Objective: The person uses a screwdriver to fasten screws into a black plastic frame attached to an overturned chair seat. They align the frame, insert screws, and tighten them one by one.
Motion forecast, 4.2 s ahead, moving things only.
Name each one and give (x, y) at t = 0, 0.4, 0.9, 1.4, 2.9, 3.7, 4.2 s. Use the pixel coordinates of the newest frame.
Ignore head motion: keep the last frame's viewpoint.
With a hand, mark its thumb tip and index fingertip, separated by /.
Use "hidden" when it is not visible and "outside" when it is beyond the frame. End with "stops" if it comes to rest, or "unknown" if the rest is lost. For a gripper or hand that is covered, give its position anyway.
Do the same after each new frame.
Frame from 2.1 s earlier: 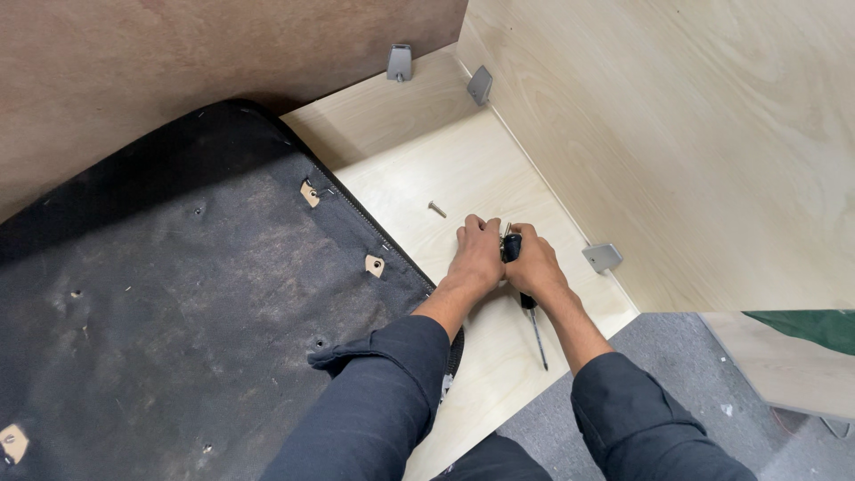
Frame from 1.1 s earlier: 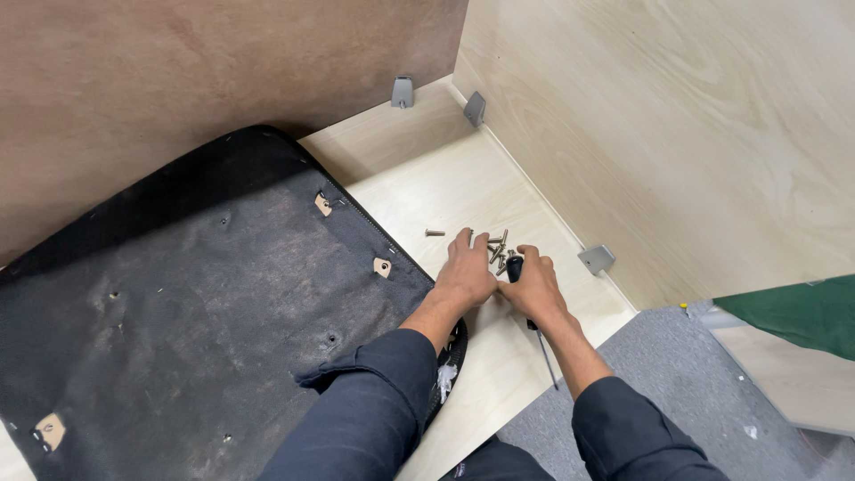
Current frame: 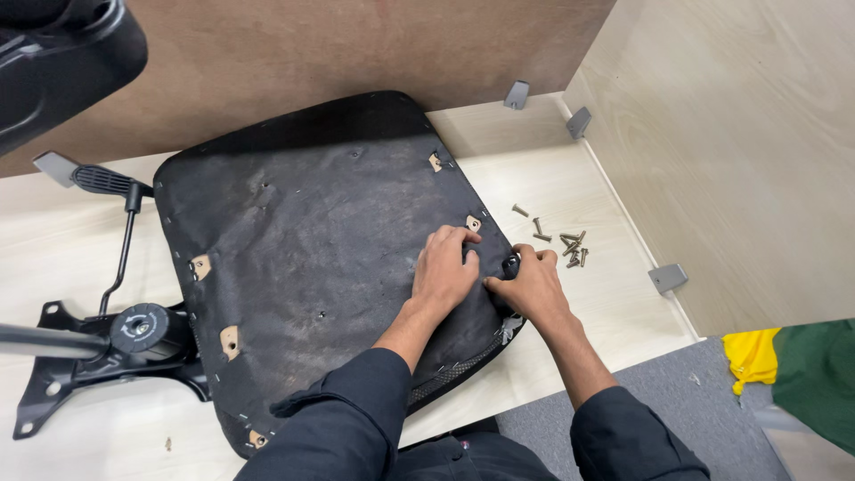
black-handled screwdriver: (513, 267) (506, 271) (503, 271) (508, 276) (625, 283) (625, 269) (627, 279)
black chair seat: (327, 261) (329, 268) (335, 263) (342, 265) (334, 234) stops
bunch of metal screws: (572, 246) (572, 246) (572, 246) (572, 246) (572, 246) (590, 230) (591, 226)
left hand: (471, 252)/(474, 240) (452, 267)/(453, 255) (413, 267)/(410, 255) (415, 267)/(411, 257) (552, 232)/(544, 188) (589, 236)/(594, 209) (580, 239)/(578, 202)
right hand: (488, 284)/(522, 246) (483, 287)/(512, 257) (482, 287)/(511, 263) (481, 296)/(513, 272) (585, 265)/(620, 227) (584, 257)/(606, 213) (583, 256)/(618, 212)

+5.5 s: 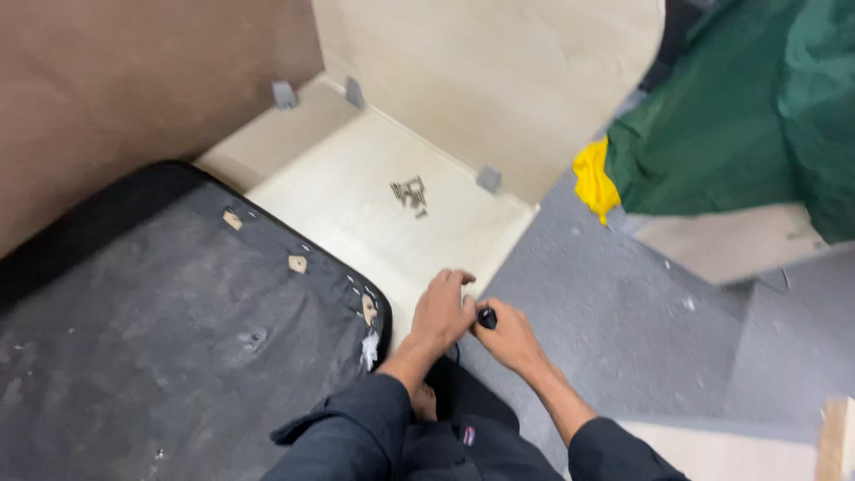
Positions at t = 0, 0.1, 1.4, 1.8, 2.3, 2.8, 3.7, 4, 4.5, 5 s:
black-handled screwdriver: (490, 321) (504, 339) outside outside outside outside outside (718, 465) (501, 359) (351, 283)
black plastic armrest frame: hidden hidden outside outside outside outside outside outside (465, 235) (180, 283)
left hand: (468, 305)/(469, 288) (480, 311)/(481, 294) outside outside outside outside (733, 393)/(737, 374) (603, 323)/(613, 305) (334, 275)/(351, 289) (170, 348)/(211, 368)
right hand: (473, 328)/(477, 319) (485, 337)/(488, 328) outside outside outside outside outside (738, 446)/(777, 435) (509, 331)/(520, 296) (330, 263)/(318, 234)

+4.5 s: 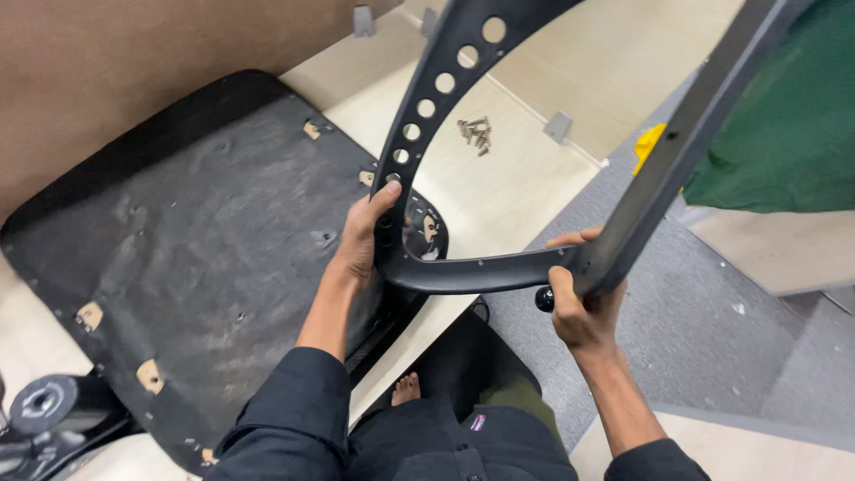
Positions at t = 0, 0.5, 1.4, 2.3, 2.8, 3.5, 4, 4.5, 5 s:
black-handled screwdriver: (546, 299) (404, 201) (434, 150) (407, 96) (381, 122) (354, 93) (346, 116) (345, 115) (333, 116)
black plastic armrest frame: (561, 134) (253, 152) (240, 132) (255, 152) (252, 151) (240, 139) (235, 132) stops
left hand: (393, 185)/(404, 207) (228, 232)/(260, 262) (228, 251)/(202, 282) (360, 203)/(348, 198) (358, 197)/(348, 207) (372, 217)/(346, 206) (366, 215)/(346, 203) (364, 211)/(346, 201) (354, 205)/(351, 199)
right hand: (560, 274)/(581, 239) (387, 177)/(379, 147) (352, 185)/(362, 176) (371, 22)/(382, 51) (389, 31)/(382, 68) outside/(377, 41) (353, 30)/(350, 68) (350, 40)/(344, 73) (327, 48)/(332, 67)

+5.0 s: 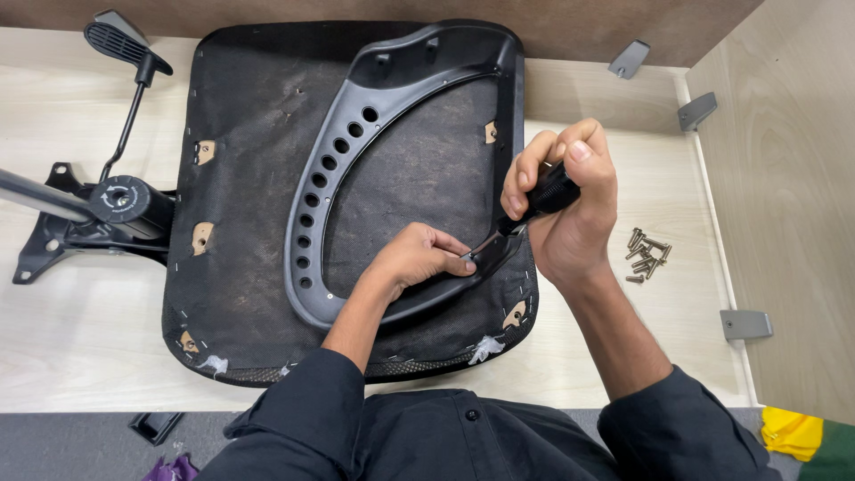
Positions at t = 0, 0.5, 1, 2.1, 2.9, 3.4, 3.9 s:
black-handled screwdriver: (524, 214) (510, 198) (512, 207) (508, 212) (510, 209) (508, 210) (514, 215)
right hand: (579, 144)/(565, 161) (557, 114)/(541, 140) (569, 126)/(558, 152) (568, 135)/(533, 156) (563, 126)/(535, 147) (551, 125)/(543, 147) (581, 131)/(532, 155)

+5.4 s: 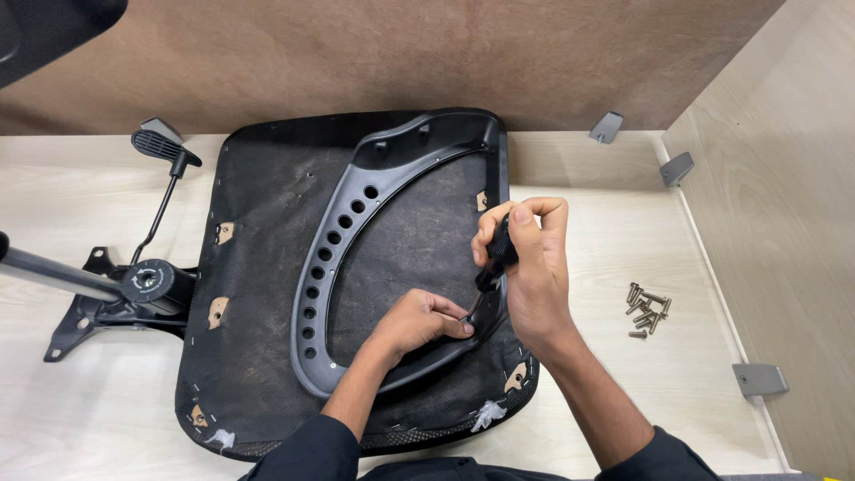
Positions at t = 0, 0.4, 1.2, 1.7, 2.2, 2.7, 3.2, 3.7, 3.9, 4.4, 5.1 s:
right hand: (526, 208)/(516, 218) (536, 204)/(502, 218) (531, 202)/(496, 217) (527, 202)/(513, 212) (524, 206)/(514, 218) (542, 203)/(512, 222) (551, 206)/(505, 224) (531, 208)/(520, 221) (532, 211)/(510, 225) (539, 204)/(526, 213) (547, 202)/(518, 213)

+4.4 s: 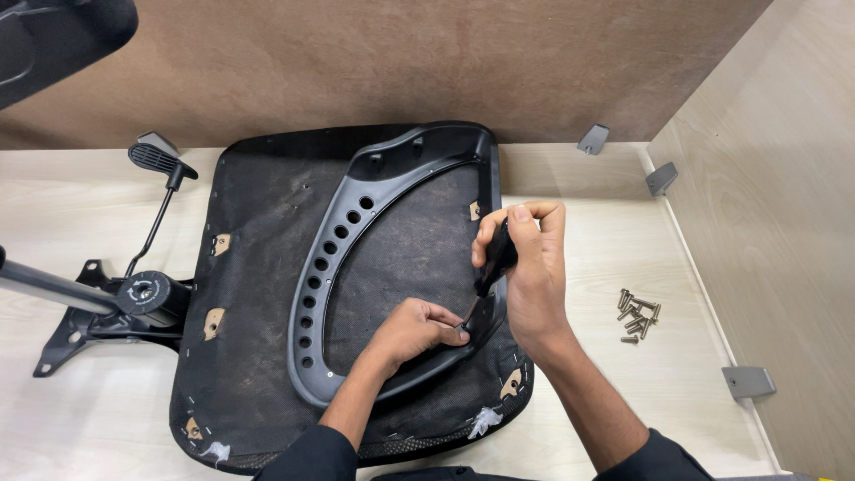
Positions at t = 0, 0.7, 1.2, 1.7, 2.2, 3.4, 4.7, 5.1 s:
right hand: (524, 208)/(512, 218) (531, 206)/(505, 218) (525, 213)/(512, 220) (533, 212)/(504, 215) (537, 208)/(491, 226) (536, 214)/(490, 229) (526, 210)/(500, 223) (513, 211)/(506, 216)

